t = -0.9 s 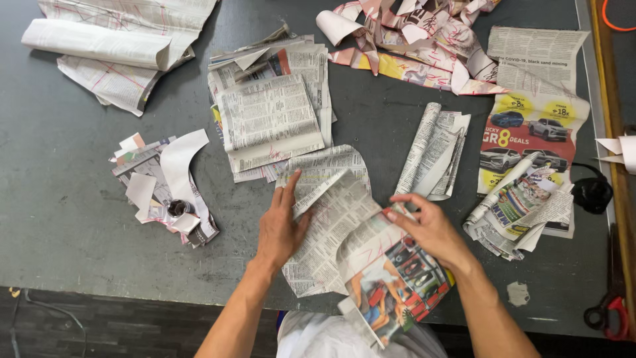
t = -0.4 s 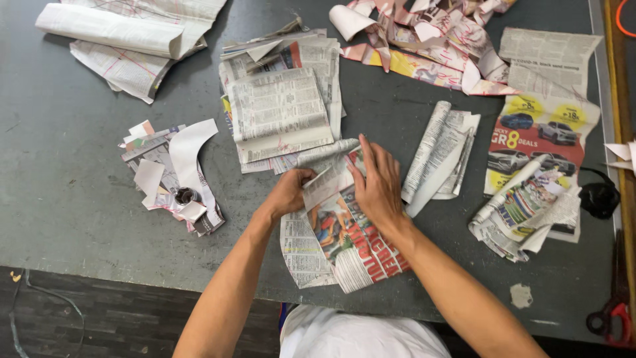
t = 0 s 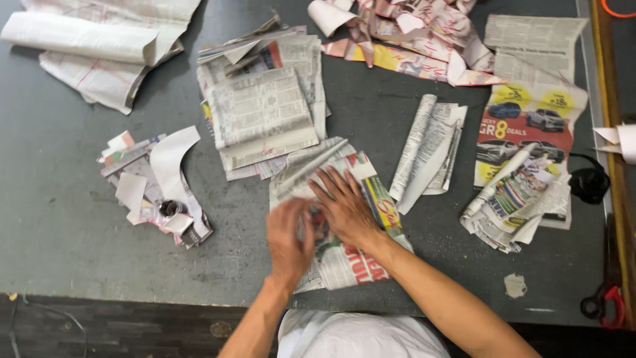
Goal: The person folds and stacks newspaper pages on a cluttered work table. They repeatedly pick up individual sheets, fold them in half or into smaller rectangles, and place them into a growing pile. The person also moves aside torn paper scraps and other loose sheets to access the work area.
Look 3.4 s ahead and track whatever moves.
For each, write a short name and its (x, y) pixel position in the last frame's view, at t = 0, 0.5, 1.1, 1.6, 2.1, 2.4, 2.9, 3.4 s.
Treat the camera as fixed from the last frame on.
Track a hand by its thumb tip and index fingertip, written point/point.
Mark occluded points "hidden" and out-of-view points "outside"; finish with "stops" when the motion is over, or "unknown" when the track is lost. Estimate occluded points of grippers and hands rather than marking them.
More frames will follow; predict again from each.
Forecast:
newspaper page with red headline and colour photos: (348, 224) (356, 220) (357, 213) (361, 245) stops
curled newspaper sheet with black-and-white portrait: (428, 151) (428, 151) (465, 160) (359, 203) (357, 203) (358, 202) (376, 189) (378, 174)
small newspaper piece with classified text: hidden hidden hidden (390, 133) (421, 115) stops
left hand: (307, 216)/(305, 202) (356, 247)/(337, 198) (365, 239)/(336, 188) (321, 217)/(319, 212) (315, 231)/(312, 219) (316, 231)/(312, 220) (300, 226)/(293, 212) (312, 241)/(292, 222)
right hand: (319, 207)/(310, 181) (439, 182)/(460, 168) (461, 171)/(467, 162) (377, 180)/(383, 154) (404, 164)/(428, 133) (417, 160)/(434, 134) (351, 246)/(343, 203) (383, 218)/(383, 191)

